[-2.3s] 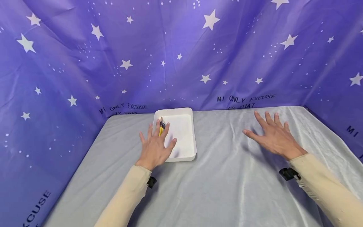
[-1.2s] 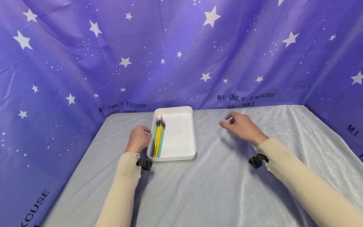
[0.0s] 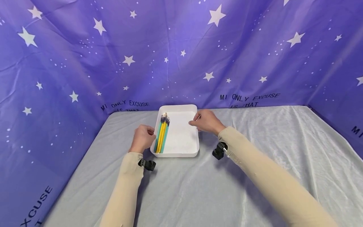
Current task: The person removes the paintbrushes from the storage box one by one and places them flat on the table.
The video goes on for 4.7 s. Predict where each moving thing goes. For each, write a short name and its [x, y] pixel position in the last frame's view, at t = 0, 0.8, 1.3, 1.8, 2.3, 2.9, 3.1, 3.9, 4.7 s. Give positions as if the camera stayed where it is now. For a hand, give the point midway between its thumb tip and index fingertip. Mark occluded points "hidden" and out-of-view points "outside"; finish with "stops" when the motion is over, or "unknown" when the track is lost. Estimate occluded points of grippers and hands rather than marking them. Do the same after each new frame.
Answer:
thick yellow paintbrush: hidden hidden hidden hidden [166, 133] [173, 129] [175, 129] [185, 127] [197, 127]
right hand: [195, 123] [175, 129] [170, 130] [166, 134] [167, 135] [174, 131] [177, 131] [186, 130] [199, 132]

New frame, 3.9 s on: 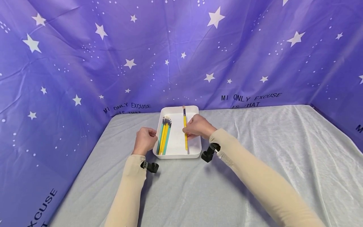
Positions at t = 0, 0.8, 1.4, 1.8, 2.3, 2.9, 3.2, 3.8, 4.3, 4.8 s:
thick yellow paintbrush: [185, 129] [196, 128] [205, 130] [207, 133] stops
right hand: [188, 131] [201, 133] [210, 134] [212, 136] [213, 137] [213, 131] [208, 127] [191, 125] [179, 128] [174, 133]

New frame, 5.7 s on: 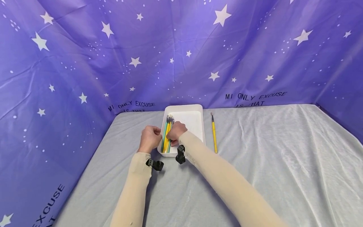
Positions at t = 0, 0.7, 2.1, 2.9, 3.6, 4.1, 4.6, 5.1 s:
thin teal paintbrush: [171, 136] [171, 134] [189, 129] [205, 127] [215, 128] [222, 130] [225, 132] [225, 134]
right hand: [173, 137] [174, 135] [190, 128] [206, 125] [217, 125] [225, 127] [227, 130] [227, 132]

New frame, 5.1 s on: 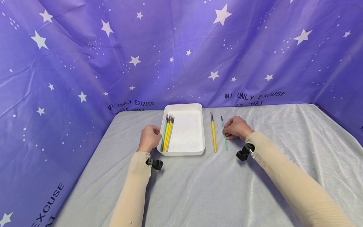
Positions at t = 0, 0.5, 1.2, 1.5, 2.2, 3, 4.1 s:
right hand: [226, 132] [227, 131] [218, 123] [210, 122] [193, 122] [179, 128] [172, 133]

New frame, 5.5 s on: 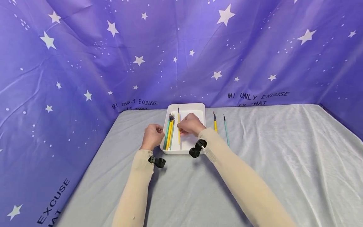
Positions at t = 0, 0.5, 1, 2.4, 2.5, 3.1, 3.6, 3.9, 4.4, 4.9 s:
slim yellow paintbrush: [179, 127] [184, 126] [189, 127] [202, 122] [204, 122] [213, 120] [219, 120] [223, 120] [229, 121] [232, 123]
right hand: [181, 128] [186, 128] [192, 129] [206, 127] [206, 126] [216, 125] [222, 125] [226, 124] [232, 125] [236, 126]

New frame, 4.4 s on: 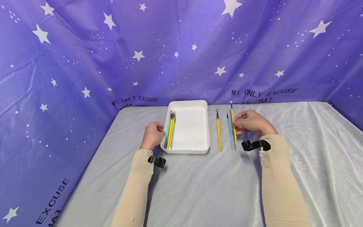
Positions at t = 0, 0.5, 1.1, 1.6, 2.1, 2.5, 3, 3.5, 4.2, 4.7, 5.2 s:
slim yellow paintbrush: [234, 122] [238, 124] [241, 128] stops
right hand: [236, 123] [241, 125] [243, 128] [243, 130] [243, 133] [243, 132] [235, 122] [220, 119] [198, 119] [185, 124] [179, 128]

